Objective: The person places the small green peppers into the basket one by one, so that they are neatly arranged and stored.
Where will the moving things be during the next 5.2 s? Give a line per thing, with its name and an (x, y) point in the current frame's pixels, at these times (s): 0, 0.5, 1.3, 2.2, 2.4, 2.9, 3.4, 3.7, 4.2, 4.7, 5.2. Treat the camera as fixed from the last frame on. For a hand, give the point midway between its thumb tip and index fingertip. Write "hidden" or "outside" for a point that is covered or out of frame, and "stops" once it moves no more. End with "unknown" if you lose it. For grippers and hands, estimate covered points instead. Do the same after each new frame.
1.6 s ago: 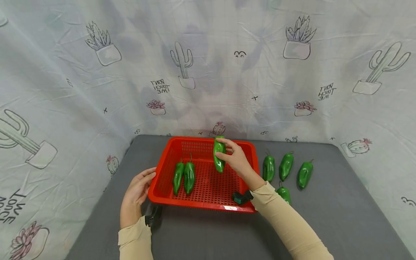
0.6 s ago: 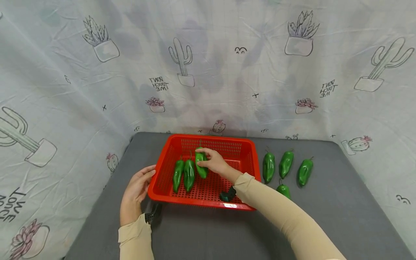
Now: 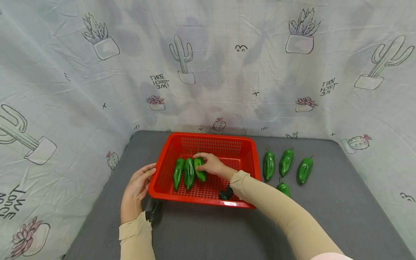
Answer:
right hand: (192, 163) (192, 166) (192, 169) (193, 168) (193, 167) (196, 161) (199, 152) (210, 146) (236, 141) (266, 151) (281, 171)

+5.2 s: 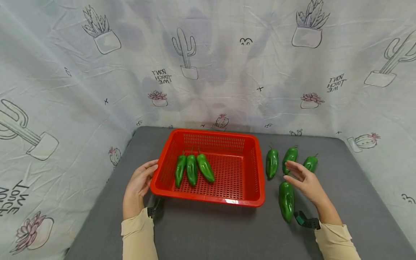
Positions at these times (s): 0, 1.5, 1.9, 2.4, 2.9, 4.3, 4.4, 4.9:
green pepper: (287, 201) (286, 202) (285, 201) (284, 202) (285, 198) (258, 151) (253, 150) (230, 153)
right hand: (286, 170) (281, 197) (280, 197) (279, 196) (280, 190) (252, 145) (247, 143) (223, 147)

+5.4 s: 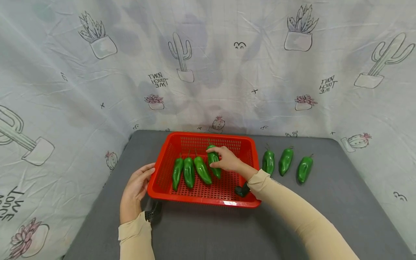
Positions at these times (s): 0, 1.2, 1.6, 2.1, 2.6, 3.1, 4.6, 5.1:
green pepper: (214, 162) (210, 170) stops
right hand: (206, 159) (202, 168) (200, 169) (200, 170) (200, 171) (199, 167) (224, 141) (265, 131)

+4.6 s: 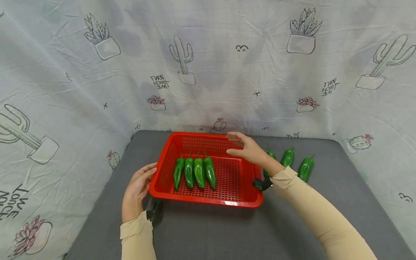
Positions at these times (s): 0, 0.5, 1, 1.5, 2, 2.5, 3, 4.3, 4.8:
green pepper: (306, 168) (306, 168) (306, 168) (305, 171) (305, 172) (303, 171) (303, 171) (291, 151) (278, 150)
right hand: (226, 142) (267, 132) (301, 147) (306, 162) (301, 164) (300, 164) (300, 164) (287, 144) (273, 141)

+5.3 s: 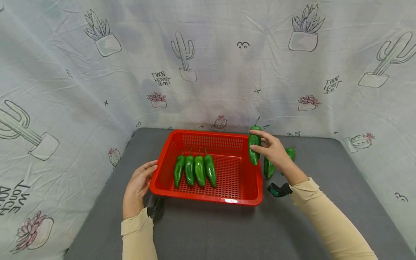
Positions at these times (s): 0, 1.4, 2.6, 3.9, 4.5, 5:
green pepper: (255, 145) (221, 160) (221, 171) stops
right hand: (250, 139) (212, 157) (212, 165) (213, 165) (215, 155) (225, 138)

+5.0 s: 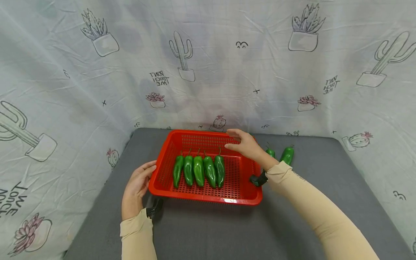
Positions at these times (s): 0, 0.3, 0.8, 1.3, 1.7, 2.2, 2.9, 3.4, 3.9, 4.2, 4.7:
green pepper: (287, 156) (287, 156) (287, 156) (287, 156) (285, 161) (285, 161) (284, 160) (282, 153) (272, 147) (261, 147) (243, 144)
right hand: (224, 138) (241, 131) (272, 138) (285, 149) (284, 154) (282, 155) (283, 153) (282, 146) (271, 139) (261, 137) (241, 138)

